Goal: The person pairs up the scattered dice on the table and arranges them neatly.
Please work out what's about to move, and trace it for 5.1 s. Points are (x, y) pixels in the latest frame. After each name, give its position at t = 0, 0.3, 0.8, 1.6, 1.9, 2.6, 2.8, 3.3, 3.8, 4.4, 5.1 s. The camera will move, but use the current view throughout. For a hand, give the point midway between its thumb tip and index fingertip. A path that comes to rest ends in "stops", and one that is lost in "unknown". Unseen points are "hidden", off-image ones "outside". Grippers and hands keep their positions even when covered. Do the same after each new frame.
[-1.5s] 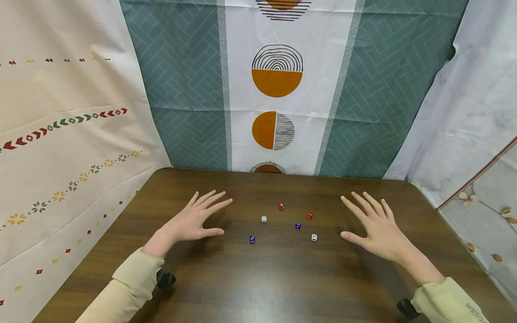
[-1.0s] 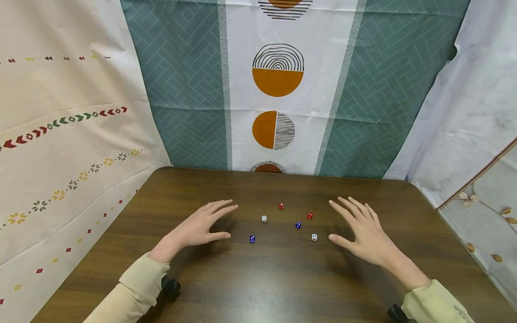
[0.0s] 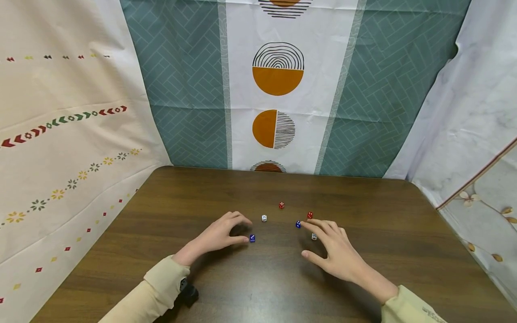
blue die: (252, 238) (252, 238) (254, 238) (271, 246) (275, 250) (279, 249) stops
left hand: (248, 234) (249, 237) (251, 240) (267, 248) (271, 251) (275, 252) stops
right hand: (299, 238) (295, 242) (292, 242) (283, 247) (280, 251) stops

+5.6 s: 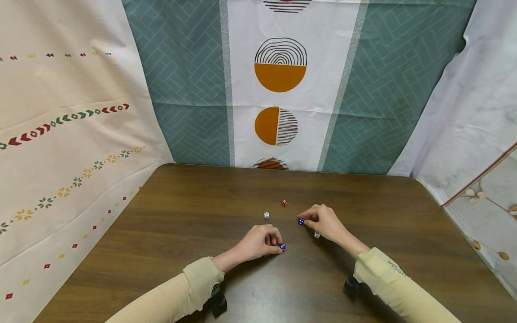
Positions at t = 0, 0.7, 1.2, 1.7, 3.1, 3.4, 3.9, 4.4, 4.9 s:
blue die: (301, 221) (297, 226) (293, 238) (292, 244) (289, 248) stops
right hand: (299, 220) (296, 228) (291, 240) (290, 247) (288, 251) stops

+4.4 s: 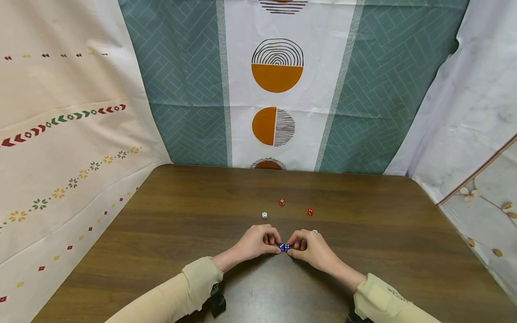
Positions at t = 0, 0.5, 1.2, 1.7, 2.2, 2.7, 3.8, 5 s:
white die: (315, 231) (315, 231) (315, 231) (315, 231) (315, 231) (315, 233) (297, 230) (286, 234)
right hand: (286, 251) (285, 251) (285, 251) (285, 250) (305, 225) (312, 233) (294, 232) (285, 236)

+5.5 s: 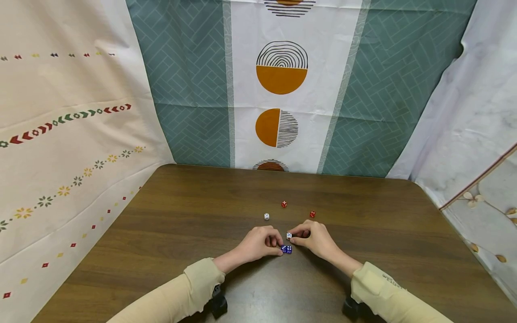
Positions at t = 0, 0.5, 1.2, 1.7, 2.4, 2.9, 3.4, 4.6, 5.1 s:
white die: (267, 216) (267, 216) (267, 215) (269, 219) (280, 232) (283, 234) stops
left hand: (279, 251) (274, 246) (263, 219) (266, 220) (275, 233) (279, 236) stops

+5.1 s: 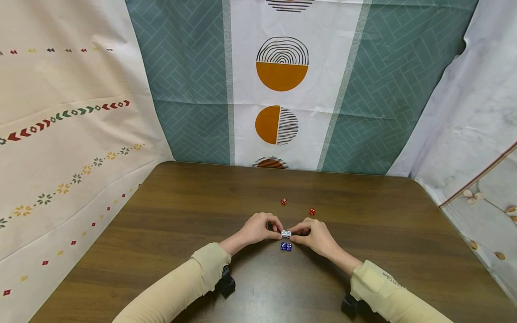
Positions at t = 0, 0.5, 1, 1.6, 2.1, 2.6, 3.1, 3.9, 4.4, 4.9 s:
red die: (312, 212) (312, 212) (312, 212) (312, 212) (312, 212) (312, 212) (312, 211) (299, 213) (291, 220) (289, 224)
right hand: (287, 236) (287, 236) (287, 236) (287, 237) (300, 218) (312, 211) (311, 212) (298, 214) (289, 222) (287, 225)

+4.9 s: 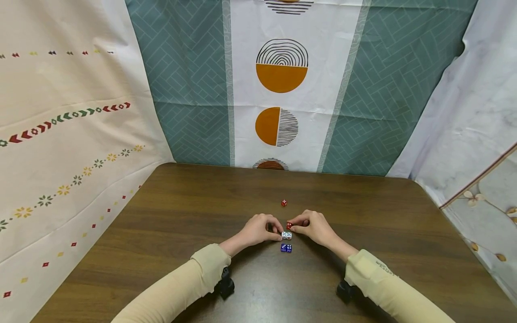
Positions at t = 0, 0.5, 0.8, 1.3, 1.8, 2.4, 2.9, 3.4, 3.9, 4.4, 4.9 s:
red die: (284, 203) (284, 203) (284, 203) (284, 203) (284, 203) (284, 203) (283, 204) (284, 204) (281, 208) (280, 218) (282, 224)

